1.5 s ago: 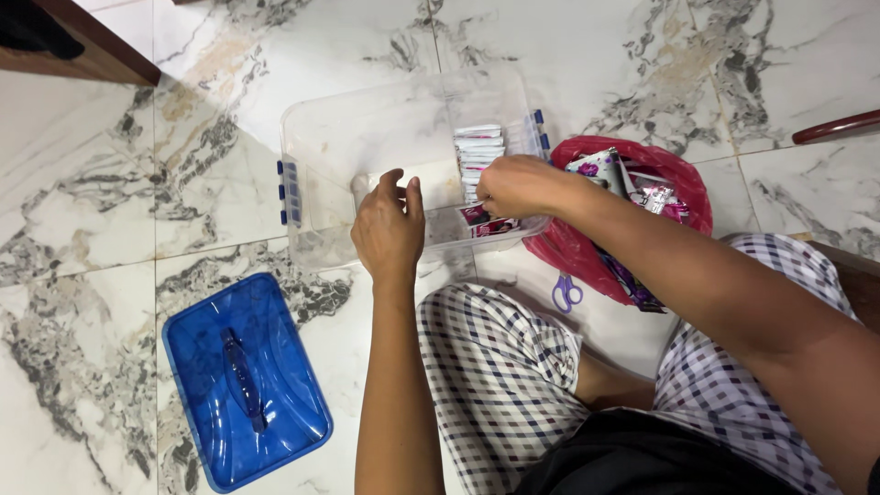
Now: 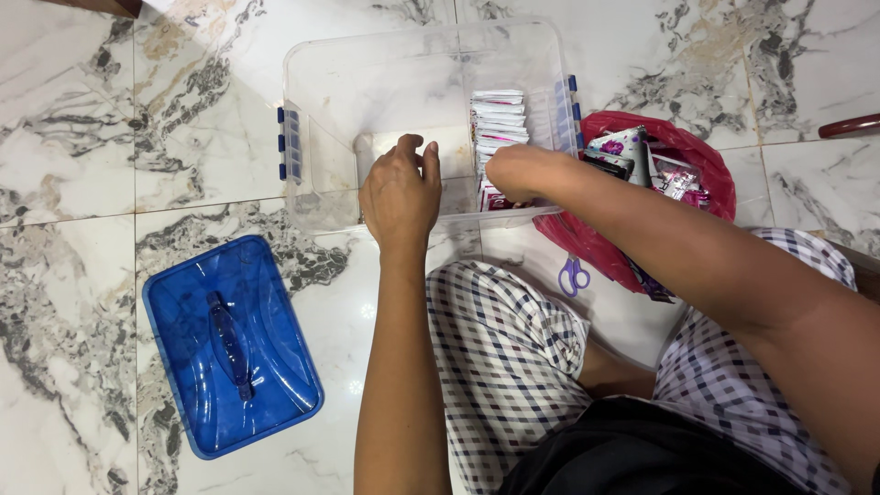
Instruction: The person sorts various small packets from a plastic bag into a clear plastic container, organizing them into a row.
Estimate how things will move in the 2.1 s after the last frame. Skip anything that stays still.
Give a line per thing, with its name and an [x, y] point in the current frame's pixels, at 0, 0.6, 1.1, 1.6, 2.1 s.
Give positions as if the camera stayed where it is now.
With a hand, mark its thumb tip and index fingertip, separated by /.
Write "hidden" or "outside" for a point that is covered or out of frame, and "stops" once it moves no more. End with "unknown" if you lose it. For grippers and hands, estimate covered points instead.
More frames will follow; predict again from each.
magenta and white sachet: [492, 195] [491, 198] [510, 201] [517, 211] [520, 206]
left hand: [429, 145]/[416, 146] [429, 147]/[416, 148] [458, 179]/[461, 173] [495, 216]/[512, 219] [521, 213]/[519, 233]
right hand: [521, 196]/[520, 191] [499, 199]/[507, 203] [514, 138]/[501, 126] [563, 121]/[561, 90] [557, 124]/[559, 89]

